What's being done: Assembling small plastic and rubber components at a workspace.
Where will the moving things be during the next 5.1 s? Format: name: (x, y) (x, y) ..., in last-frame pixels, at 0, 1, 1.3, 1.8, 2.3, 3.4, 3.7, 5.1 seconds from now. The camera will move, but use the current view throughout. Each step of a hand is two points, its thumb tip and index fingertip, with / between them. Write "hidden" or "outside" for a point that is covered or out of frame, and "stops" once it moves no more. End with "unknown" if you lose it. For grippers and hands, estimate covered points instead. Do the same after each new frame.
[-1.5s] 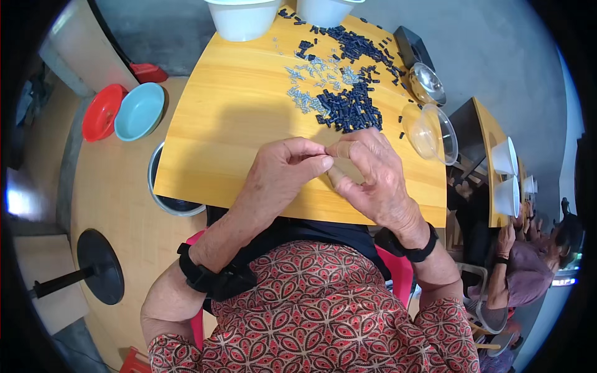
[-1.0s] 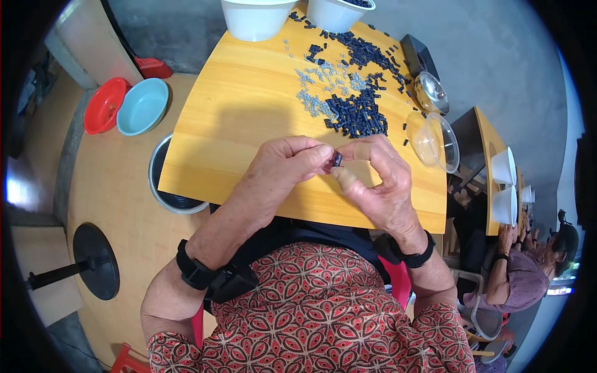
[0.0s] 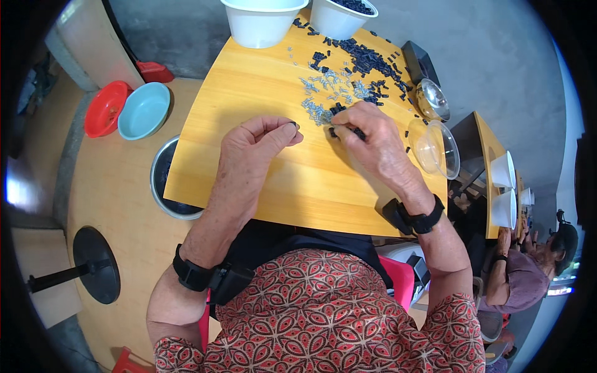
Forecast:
small black plastic clip piece: (295, 125) (287, 121) (280, 117) (281, 118) (308, 136) (313, 143) (314, 144) (331, 188)
bunch of small metal springs: (326, 117) (299, 152) (294, 150) (304, 149) (313, 147) stops
small metal spring: hidden hidden hidden hidden (313, 132) (316, 143) (318, 144) hidden
left hand: (292, 127)/(295, 126) (283, 122)/(286, 121) (277, 118)/(280, 116) (278, 120)/(281, 116) (306, 141)/(307, 136) (310, 150)/(312, 146) (312, 151)/(312, 147) (324, 189)/(329, 185)
right hand: (345, 129)/(340, 123) (318, 162)/(312, 151) (305, 153)/(302, 146) (301, 135)/(302, 134) (322, 136)/(324, 131) (326, 149)/(323, 138) (324, 151)/(322, 140) (328, 200)/(338, 182)

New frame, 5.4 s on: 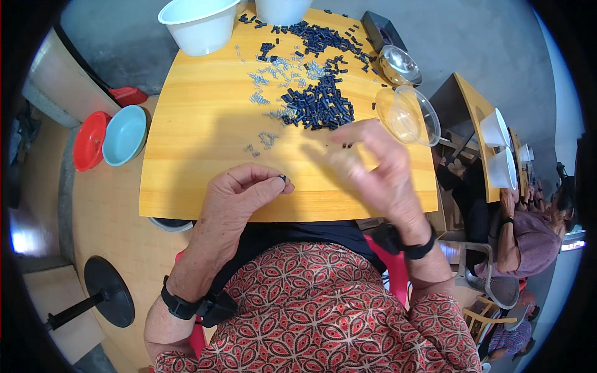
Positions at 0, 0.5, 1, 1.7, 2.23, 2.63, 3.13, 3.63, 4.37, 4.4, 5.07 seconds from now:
small black plastic clip piece: (283, 178) (287, 177) (302, 169) (305, 171) (308, 171) (310, 171) (310, 171) (308, 171) (306, 176) stops
small black plastic clip piece: (350, 145) (352, 141) (332, 163) (310, 171) (312, 165) (312, 165) (313, 166) (311, 166) (307, 173) stops
left hand: (279, 184)/(284, 180) (283, 183)/(286, 179) (296, 172)/(300, 167) (304, 179)/(305, 172) (305, 180)/(306, 174) (305, 180)/(306, 175) (305, 181)/(306, 175) (305, 181)/(305, 176) (304, 184)/(303, 179) (304, 185)/(302, 179) (298, 182)/(295, 177)
right hand: (334, 163)/(337, 143) (358, 148)/(357, 138) (342, 169)/(347, 161) (319, 176)/(321, 168) (320, 171)/(319, 161) (320, 170)/(321, 162) (320, 170)/(322, 163) (320, 171)/(322, 164) (315, 176)/(317, 170) (315, 176)/(317, 170) (310, 177)/(311, 169)

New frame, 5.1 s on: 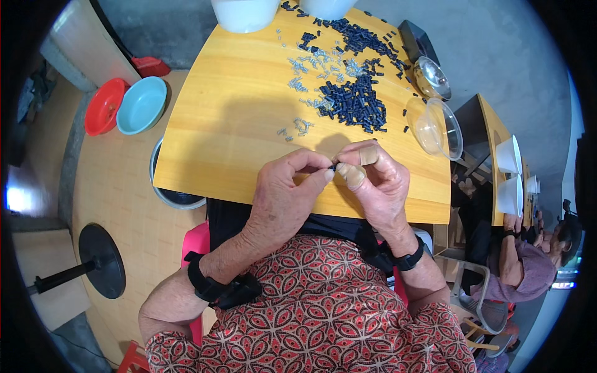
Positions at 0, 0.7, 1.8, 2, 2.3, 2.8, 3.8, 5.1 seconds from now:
small black plastic clip piece: (332, 168) (378, 145) (382, 146) (381, 139) (381, 145) (383, 149) (385, 147) (385, 156)
small black plastic clip piece: (337, 164) (387, 140) (384, 147) (383, 139) (383, 146) (385, 150) (387, 148) (388, 157)
left hand: (327, 175)/(324, 169) (367, 152)/(367, 140) (376, 152)/(379, 149) (375, 145)/(378, 141) (373, 148)/(376, 145) (374, 145)/(380, 149) (379, 153)/(382, 152) (374, 144)/(377, 151)
right hand: (340, 171)/(343, 164) (389, 151)/(394, 138) (380, 162)/(391, 142) (372, 162)/(394, 134) (372, 159)/(392, 142) (377, 158)/(399, 142) (377, 161)/(397, 146) (377, 165)/(399, 151)

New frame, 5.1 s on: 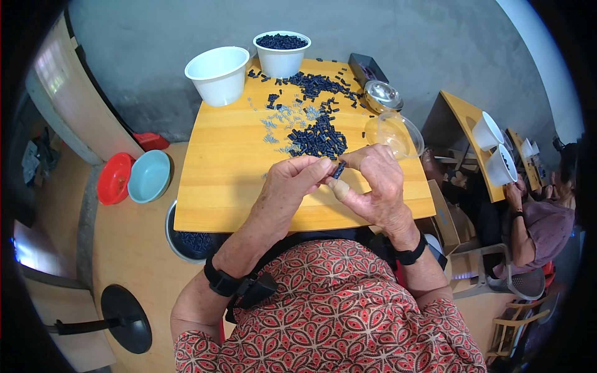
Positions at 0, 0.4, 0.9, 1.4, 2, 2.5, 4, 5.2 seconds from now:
small black plastic clip piece: (340, 170) (336, 169) (340, 172) (343, 171) (338, 179) (330, 176) hidden hidden
left hand: (325, 163)/(333, 169) (330, 175)/(335, 179) (330, 175)/(335, 179) (335, 174)/(341, 181) (334, 183)/(336, 190) (323, 164)/(331, 175) (140, 180)/(144, 177) unknown
right hand: (335, 179)/(346, 162) (331, 182)/(340, 169) (334, 182)/(346, 169) (333, 184)/(345, 168) (334, 188)/(347, 185) (323, 183)/(335, 174) (323, 181)/(326, 178) (316, 191)/(317, 185)

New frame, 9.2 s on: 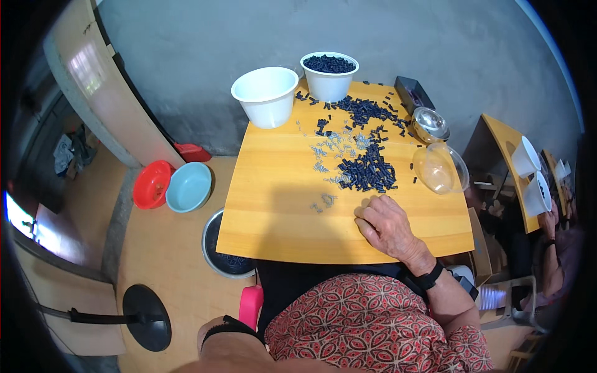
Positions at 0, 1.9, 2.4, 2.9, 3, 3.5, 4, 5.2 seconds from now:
right hand: (359, 225)/(358, 218) (352, 221)/(353, 219) (353, 221)/(354, 215) (355, 214)/(356, 204) (355, 214)/(356, 204) (355, 213)/(356, 205) (356, 212)/(355, 204) (358, 208)/(358, 201)

